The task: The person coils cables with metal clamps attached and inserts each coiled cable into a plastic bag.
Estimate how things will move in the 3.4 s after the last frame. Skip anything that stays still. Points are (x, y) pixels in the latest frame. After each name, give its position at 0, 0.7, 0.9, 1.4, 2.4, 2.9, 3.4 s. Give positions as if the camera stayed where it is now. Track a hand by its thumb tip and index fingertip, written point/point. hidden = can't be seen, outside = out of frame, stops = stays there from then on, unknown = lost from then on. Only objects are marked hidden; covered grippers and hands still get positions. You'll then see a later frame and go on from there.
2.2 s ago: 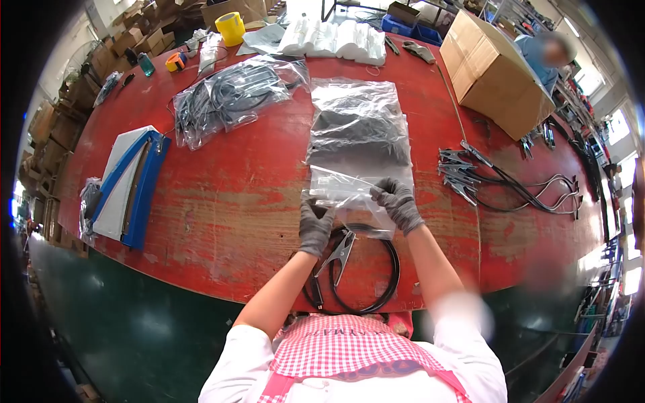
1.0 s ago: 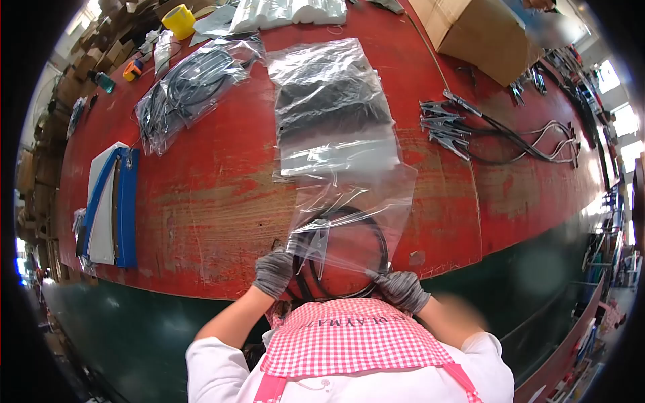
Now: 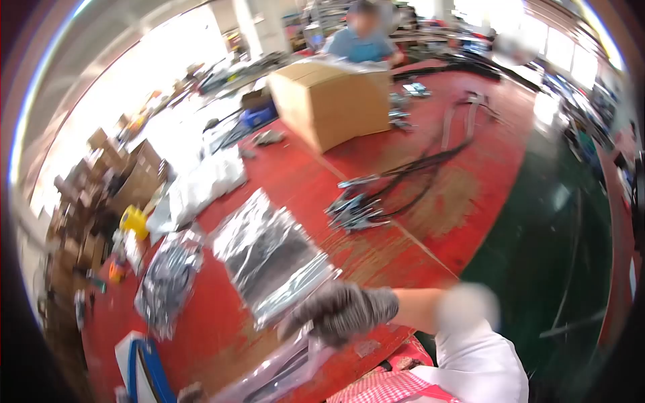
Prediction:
black cable with metal clamp: (280, 375) (187, 258) stops
clear plastic bag: (274, 373) (188, 256) stops
black cable with metal clamp: hidden hidden hidden (428, 190) hidden hidden (426, 242)
left hand: outside/(204, 394) (195, 331)/(194, 330) (269, 349)/(269, 346) (302, 340)/(302, 336) unknown
right hand: (313, 332)/(286, 332) (241, 307)/(238, 305) (326, 297)/(324, 293) (369, 238)/(371, 228) unknown

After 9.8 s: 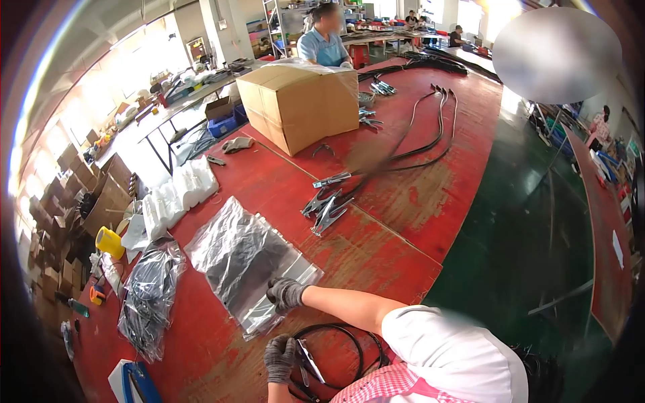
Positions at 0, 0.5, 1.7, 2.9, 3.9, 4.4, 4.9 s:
black cable with metal clamp: (331, 359) (332, 357) (332, 357) (332, 357) (308, 356) (308, 367) outside
clear plastic bag: (267, 280) (258, 274) (260, 291) (268, 300) (300, 317) (307, 356) (269, 394)
left hand: (291, 341)/(286, 338) (266, 316)/(274, 312) (252, 327)/(235, 326) (244, 332)/(241, 324) (280, 357)/(280, 359) outside outside
right hand: (276, 308)/(275, 300) (250, 299)/(254, 296) (255, 302)/(256, 299) (290, 274)/(287, 267) (341, 337)/(322, 327) (375, 366)/(352, 373) (289, 348)/(264, 355)

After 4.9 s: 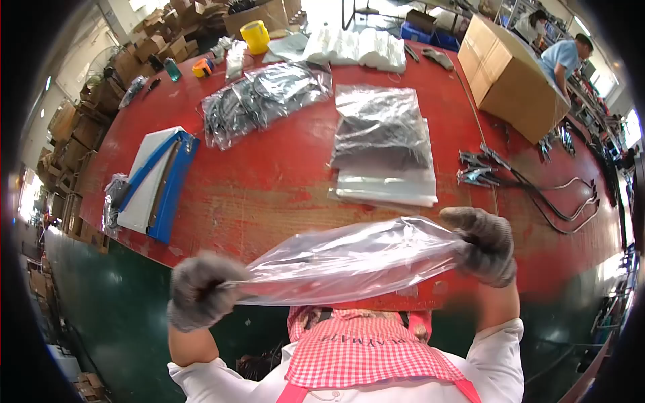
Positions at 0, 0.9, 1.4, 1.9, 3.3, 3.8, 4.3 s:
black cable with metal clamp: (348, 270) (330, 82) stops
clear plastic bag: (348, 262) (331, 81) stops
black cable with metal clamp: (542, 210) (542, 210) (557, 206) (578, 200) (502, 233) (456, 237) (408, 239)
left hand: (245, 281)/(250, 278) (284, 208)/(282, 205) unknown
right hand: (449, 239)/(434, 225) (437, 161)/(436, 160) unknown

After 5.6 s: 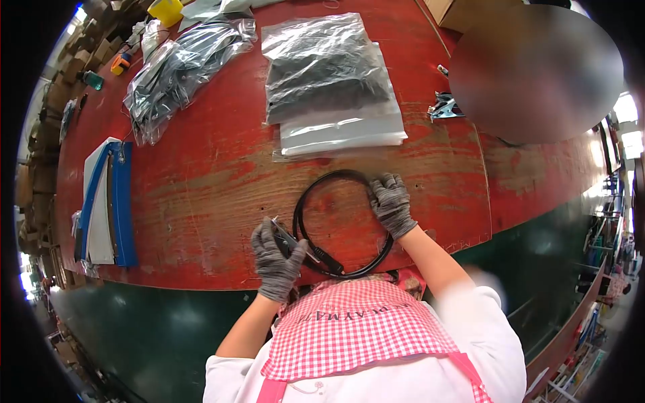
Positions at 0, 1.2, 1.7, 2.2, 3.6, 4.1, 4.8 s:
black cable with metal clamp: (341, 224) (363, 230) (357, 217) (351, 216) (342, 227) (344, 234) (339, 232)
left hand: (304, 245)/(276, 222) (345, 217)/(329, 186) (362, 240)/(349, 219) (380, 258)/(379, 251) (319, 216)/(297, 199) (320, 228)/(297, 201) (357, 252)/(326, 218)
right hand: (372, 191)/(372, 182) (374, 164)/(367, 152) (344, 136)/(351, 127) (363, 183)/(360, 157) (352, 181)/(346, 171) (350, 187)/(345, 176) (354, 186)/(350, 175)

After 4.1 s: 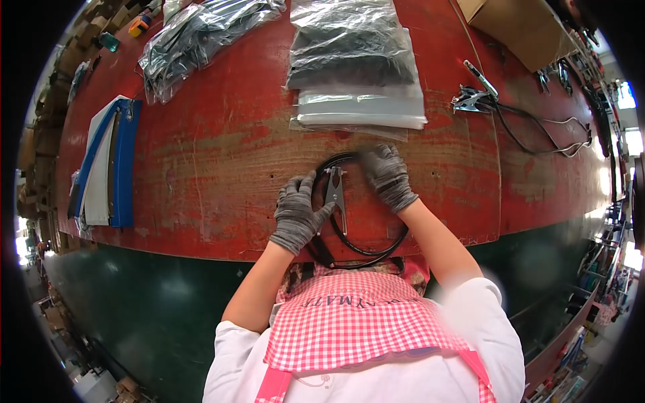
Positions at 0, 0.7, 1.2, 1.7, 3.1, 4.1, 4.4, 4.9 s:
black cable with metal clamp: (358, 210) (352, 206) (349, 200) (361, 205) (404, 227) (384, 214) stops
clear plastic bag: hidden hidden hidden hidden (358, 105) (351, 116) (353, 115) (366, 146)
left hand: (331, 202)/(310, 171) (366, 232)/(339, 193) (329, 206)/(340, 172) (342, 217)/(325, 184) (369, 176)/(364, 160) (331, 139)/(323, 132) (338, 126)/(336, 117) (310, 171)/(310, 162)
right hand: (366, 164)/(362, 152) (371, 163)/(368, 151) (376, 166)/(370, 148) (364, 151)/(354, 141) (353, 122)/(358, 114) (377, 122)/(379, 120) (388, 137)/(375, 121) (415, 166)/(401, 150)

